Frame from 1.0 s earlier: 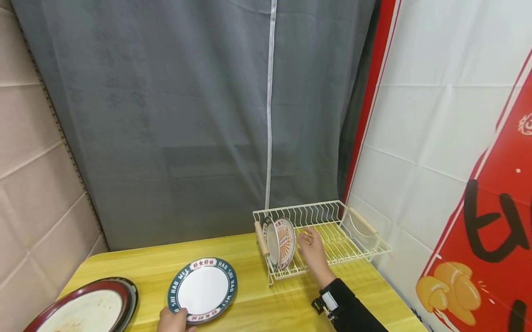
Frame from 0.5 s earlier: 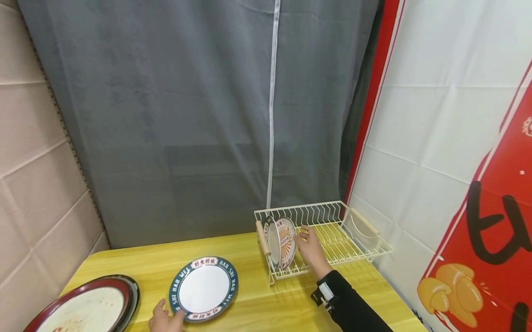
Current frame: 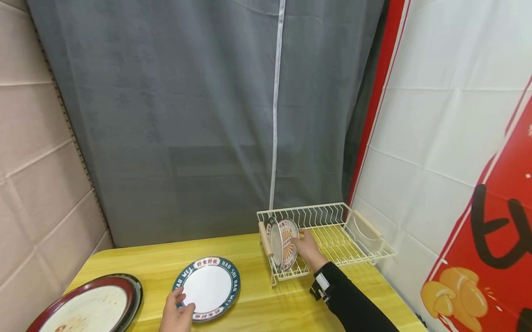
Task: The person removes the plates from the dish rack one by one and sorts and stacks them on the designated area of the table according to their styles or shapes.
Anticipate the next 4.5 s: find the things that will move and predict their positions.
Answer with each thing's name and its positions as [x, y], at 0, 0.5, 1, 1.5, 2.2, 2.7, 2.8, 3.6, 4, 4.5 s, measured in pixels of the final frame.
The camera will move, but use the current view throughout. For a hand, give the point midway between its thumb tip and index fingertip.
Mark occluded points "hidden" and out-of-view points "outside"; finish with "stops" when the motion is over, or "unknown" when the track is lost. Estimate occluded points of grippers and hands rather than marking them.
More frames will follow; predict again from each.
white plate with orange sunburst pattern: [288, 244] [288, 245] [293, 232] [306, 214] [306, 207] [297, 214] [295, 215] [279, 231] [276, 236] [271, 238]
right hand: [297, 237] [292, 241] [309, 229] [324, 216] [327, 211] [321, 218] [320, 219] [304, 234] [300, 241] [300, 241]

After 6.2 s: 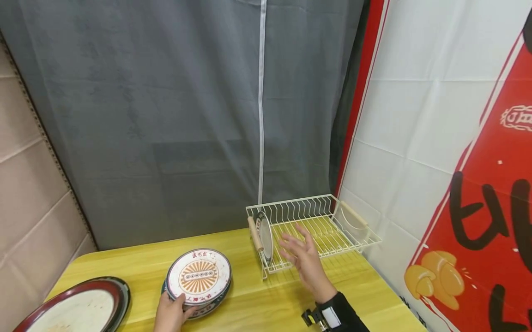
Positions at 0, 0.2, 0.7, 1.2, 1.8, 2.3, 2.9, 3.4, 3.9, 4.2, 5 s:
white plate with teal lettered rim: [264, 237] [264, 237] [264, 237] [264, 237] [264, 237] [264, 237] [264, 237] [264, 237] [263, 236] [264, 235] [270, 219]
right hand: [293, 236] [292, 236] [292, 238] [291, 238] [291, 238] [289, 235] [285, 231] [273, 232] [270, 237] [277, 236] [288, 219]

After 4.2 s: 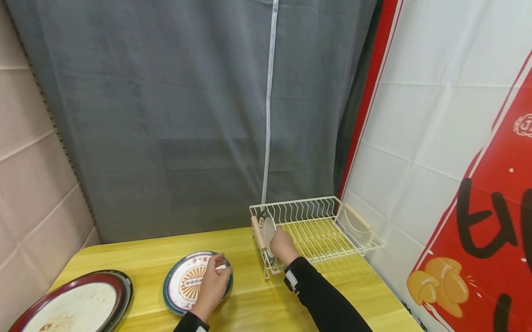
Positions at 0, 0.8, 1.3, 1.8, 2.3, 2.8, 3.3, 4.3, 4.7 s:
white plate with teal lettered rim: [268, 234] [277, 218] [276, 209] [269, 210] [262, 218] [255, 228] [252, 233] [248, 235] [237, 238]
left hand: [228, 263] [228, 258] [230, 247] [227, 237] [229, 232] [228, 233] [230, 236] [228, 239] [216, 242]
right hand: [279, 235] [291, 219] [291, 210] [286, 211] [281, 220] [275, 231] [271, 236] [275, 234] [278, 234]

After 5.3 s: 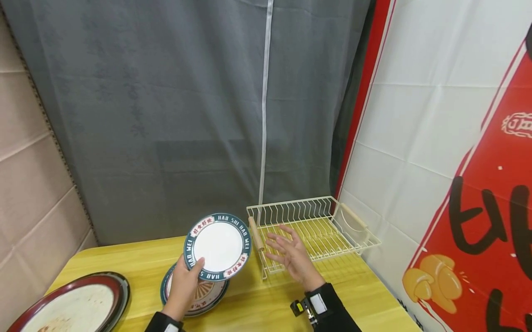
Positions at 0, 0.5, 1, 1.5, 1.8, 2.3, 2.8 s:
white plate with teal lettered rim: [218, 246] [201, 255] [194, 269] [193, 278] [194, 280] stops
left hand: [198, 254] [180, 266] [169, 280] [167, 290] [169, 293] [164, 300] [161, 298]

